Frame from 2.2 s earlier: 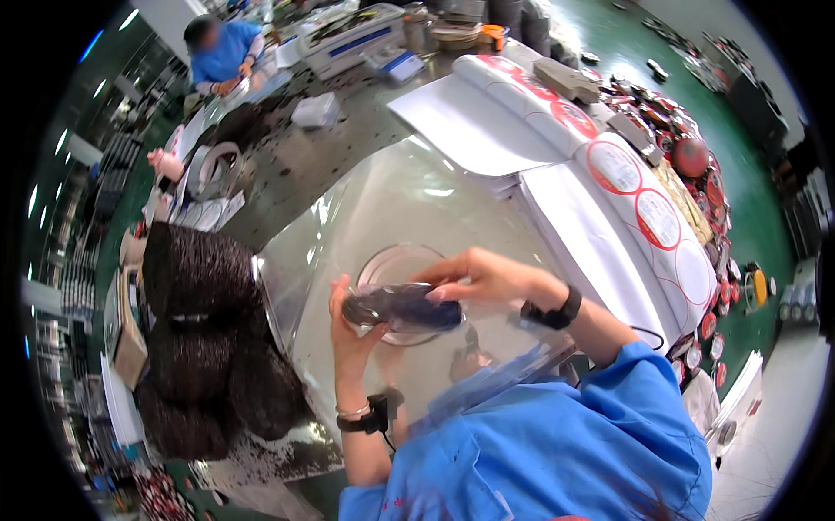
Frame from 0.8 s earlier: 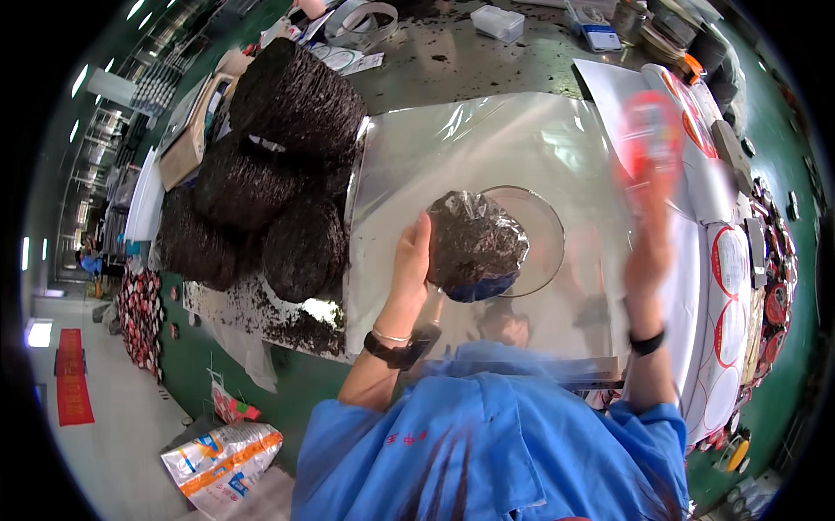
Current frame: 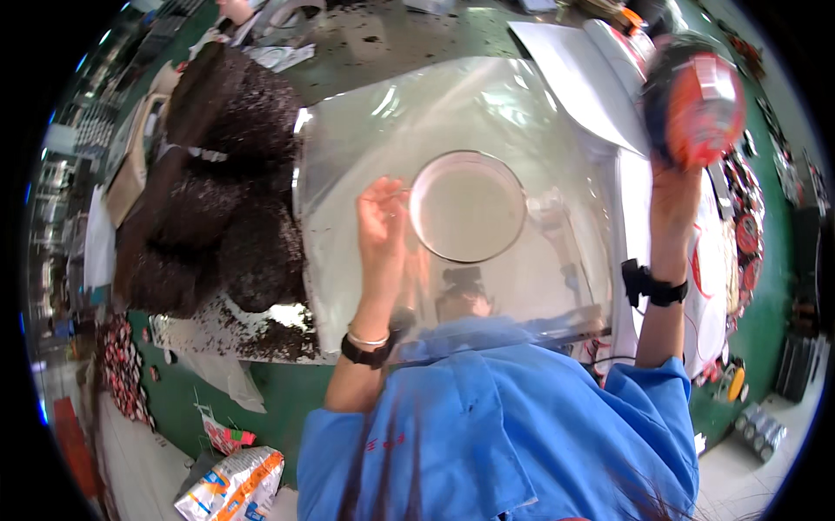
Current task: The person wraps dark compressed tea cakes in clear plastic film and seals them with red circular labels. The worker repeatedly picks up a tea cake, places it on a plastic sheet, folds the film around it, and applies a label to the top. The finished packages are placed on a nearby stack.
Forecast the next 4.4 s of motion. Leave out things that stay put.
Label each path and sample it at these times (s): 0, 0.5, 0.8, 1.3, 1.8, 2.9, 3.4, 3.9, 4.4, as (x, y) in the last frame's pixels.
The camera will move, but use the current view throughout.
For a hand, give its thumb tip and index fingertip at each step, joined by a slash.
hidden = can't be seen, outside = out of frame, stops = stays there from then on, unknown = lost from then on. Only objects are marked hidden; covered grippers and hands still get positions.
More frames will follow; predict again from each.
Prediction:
metal ring mold: (467, 206) (464, 204) (508, 253) (437, 199) stops
clear plastic film sheet: hidden (464, 223) (470, 213) (444, 205) (435, 215) (447, 205) (439, 207) (436, 211) (432, 198)
dark round tea cake: (258, 254) (258, 254) (258, 254) (258, 254) (258, 254) (441, 188) (436, 190) stops
left hand: (403, 201)/(392, 179) (470, 270)/(467, 256) (508, 322)/(494, 302) (501, 356)/(515, 332) (286, 260)/(270, 251) (442, 233)/(428, 209) (442, 226)/(424, 202) (356, 295)/(350, 280) (385, 257)/(361, 223)
right hand: (676, 161)/(675, 127) (550, 304)/(539, 263) (545, 241)/(548, 230) (533, 278)/(505, 261) (532, 290)/(522, 278) (480, 214)/(470, 170) (469, 239)/(456, 197) (540, 267)/(525, 252) (443, 246)/(453, 210)

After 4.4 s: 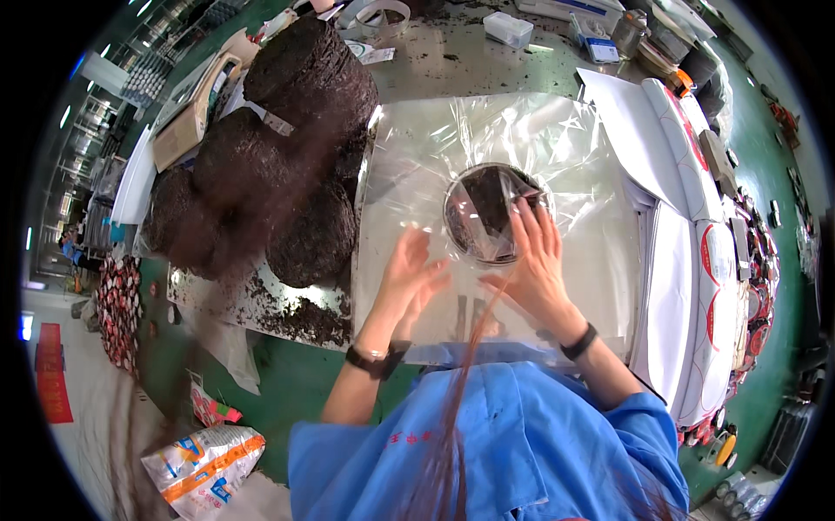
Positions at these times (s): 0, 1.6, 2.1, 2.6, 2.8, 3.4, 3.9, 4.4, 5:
clear plastic film sheet: (493, 215) (500, 219) (507, 218) (513, 219) (505, 219) (502, 223) (498, 219) (522, 204) (535, 181)
dark round tea cake: (494, 214) (500, 223) (500, 222) (506, 222) (500, 222) (501, 224) (498, 219) (519, 207) (530, 183)
white round label with red rim: (720, 326) (720, 326) (725, 321) (727, 325) (779, 351) (517, 198) (501, 205) (530, 195) hidden
left hand: (440, 260)/(419, 226) (499, 210)/(505, 195) (477, 217)/(491, 198) (480, 217)/(490, 204) (477, 222)/(485, 203) (505, 213)/(502, 191) (472, 206)/(462, 187) (442, 195)/(443, 188) (429, 198)/(425, 183)
right hand: (495, 261)/(511, 229) (501, 227)/(506, 220) (701, 320)/(720, 311) (745, 349)/(744, 346) (777, 352)/(780, 347) (523, 218)/(508, 194) (469, 228)/(473, 189) (491, 238)/(494, 198) (686, 149)/(700, 147)

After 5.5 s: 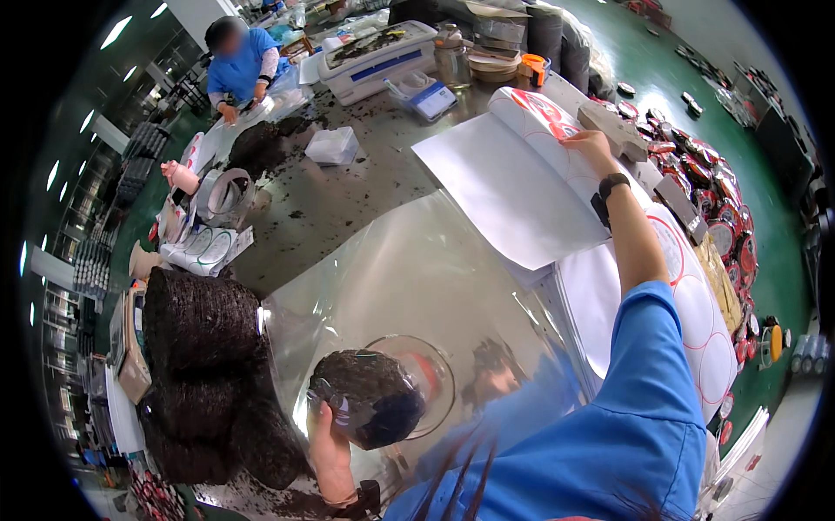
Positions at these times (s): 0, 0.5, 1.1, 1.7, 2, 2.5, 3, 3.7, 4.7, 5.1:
metal ring mold: (403, 387) (403, 387) (403, 387) (403, 387) (403, 387) (423, 426) (401, 392) stops
clear plastic film sheet: (367, 397) (351, 407) (353, 416) (725, 195) hidden hidden hidden hidden hidden hidden
dark round tea cake: (367, 397) (351, 407) (353, 416) (725, 195) hidden hidden hidden hidden hidden hidden
red round label: (562, 128) (649, 77) (351, 410) (728, 201) hidden hidden hidden hidden hidden hidden
clear plastic film sheet: hidden hidden hidden (416, 395) (416, 395) (399, 407) (404, 388) (401, 389) (414, 368) (417, 368)
dark round tea cake: (270, 445) (270, 445) (270, 445) (270, 445) (270, 445) (270, 445) (262, 447) (199, 418) (409, 363) (413, 363)
left hand: (324, 405)/(323, 387) (338, 388)/(336, 377) (341, 384)/(341, 374) (413, 424)/(367, 391) (440, 430)/(425, 416) (449, 478)/(444, 460) (300, 445)/(277, 437) (217, 486)/(208, 466) (422, 405)/(406, 386) (432, 403)/(409, 386)
right hand: (562, 143)/(567, 141) (643, 118)/(639, 86) (388, 403)/(369, 364) (531, 436)/(508, 354) (524, 418)/(505, 398) (430, 386)/(422, 379) (507, 425)/(486, 421) (504, 427)/(486, 412) (449, 380)/(430, 353) (504, 420)/(494, 407)

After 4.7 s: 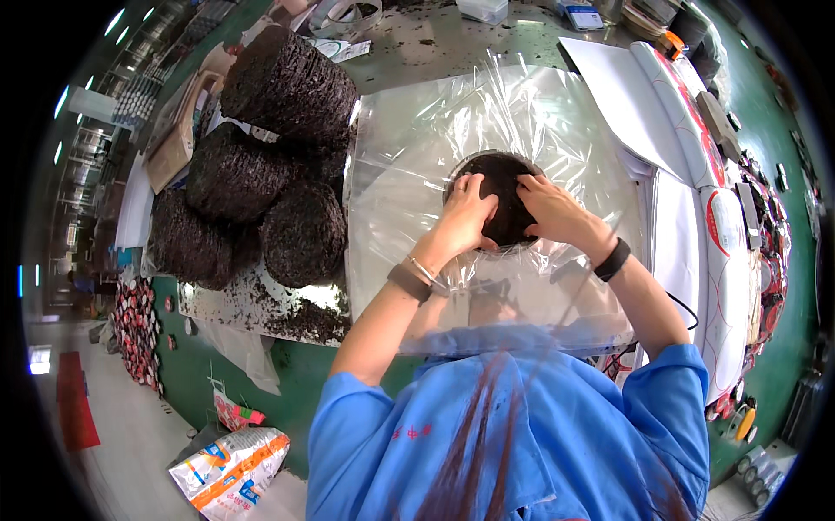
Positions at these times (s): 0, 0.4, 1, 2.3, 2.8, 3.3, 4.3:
clear plastic film sheet: (496, 208) (498, 210) (489, 202) (495, 188) (500, 210) stops
white round label with red rim: (724, 221) (724, 221) (724, 221) (724, 221) (724, 221) (727, 217) (610, 147)
left hand: (492, 246)/(487, 218) (501, 249)/(487, 221) (517, 342)/(518, 320) (498, 157)/(487, 129) (487, 208)/(499, 181) (493, 208)/(499, 194) (497, 206)/(493, 193)
right hand: (527, 231)/(521, 198) (581, 277)/(581, 256) (478, 238)/(488, 216) (506, 226)/(513, 211) (506, 220)/(502, 199) (699, 223)/(717, 212) (598, 213)/(581, 191)

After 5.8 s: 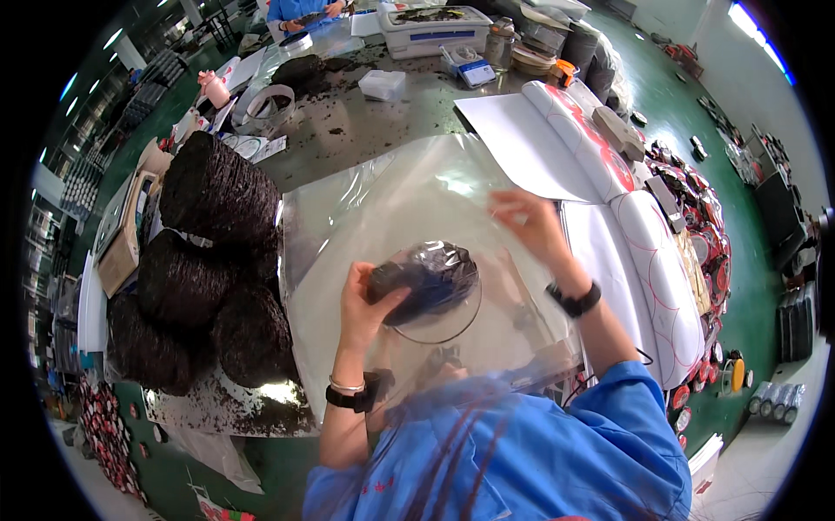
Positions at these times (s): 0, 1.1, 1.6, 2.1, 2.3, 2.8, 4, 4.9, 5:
clear plastic film sheet: (423, 283) (383, 262) (395, 217) (405, 194) (401, 194) (388, 228) (384, 275) (716, 182) (716, 182)
dark round tea cake: (423, 283) (383, 262) (395, 217) (405, 194) (401, 194) (388, 228) (384, 275) (716, 182) (716, 182)
red round label: hidden hidden (556, 103) (555, 104) (551, 100) (557, 99) (381, 272) (718, 181) (718, 181)
left hand: (401, 289)/(384, 275) (342, 275)/(338, 266) (332, 276)/(331, 262) (335, 272)/(334, 264) (333, 274)/(330, 268) (332, 289)/(336, 283) (332, 268)/(348, 267) (435, 343)/(382, 280) (435, 356)/(387, 288)
right hand: (496, 212)/(493, 196) (627, 158)/(630, 150) (550, 111)/(566, 101) (547, 104)/(555, 104) (542, 104)/(551, 102) (551, 99)/(551, 98) (408, 323)/(382, 304) (522, 353)/(506, 298) (521, 357)/(503, 311)

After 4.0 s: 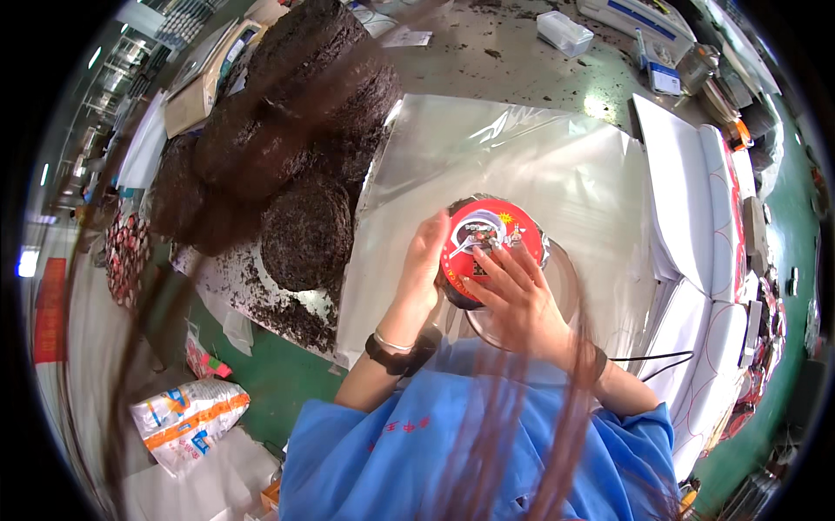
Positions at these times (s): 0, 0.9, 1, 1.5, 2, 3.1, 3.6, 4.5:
metal ring mold: (519, 293) (516, 284) (514, 287) (519, 295) (531, 384) (507, 281) (507, 281) hidden
clear plastic film sheet: (493, 253) (798, 381) (798, 381) hidden hidden hidden hidden hidden
dark round tea cake: (493, 253) (798, 381) (798, 381) hidden hidden hidden hidden hidden
red round label: (492, 247) (800, 382) (800, 382) hidden hidden hidden hidden hidden
clear plastic film sheet: hidden (523, 289) (523, 289) (518, 284) (532, 280) (481, 282) (491, 281) (510, 281)
dark round tea cake: (307, 234) (307, 234) (307, 234) (307, 234) (307, 234) (302, 239) (310, 232) (513, 290)
left hand: (440, 214)/(455, 215) (501, 342)/(488, 254) (493, 352)/(487, 263) (492, 360)/(515, 326) (504, 452)/(506, 434) (327, 249)/(320, 238) (274, 231)/(284, 226) (501, 325)/(501, 304)
right hand: (490, 313)/(475, 283) (566, 390)/(587, 335) (562, 390)/(576, 342) (553, 393)/(559, 355) (585, 302)/(592, 298) (558, 366)/(559, 367) (555, 363)/(557, 362) (562, 335)/(571, 312)

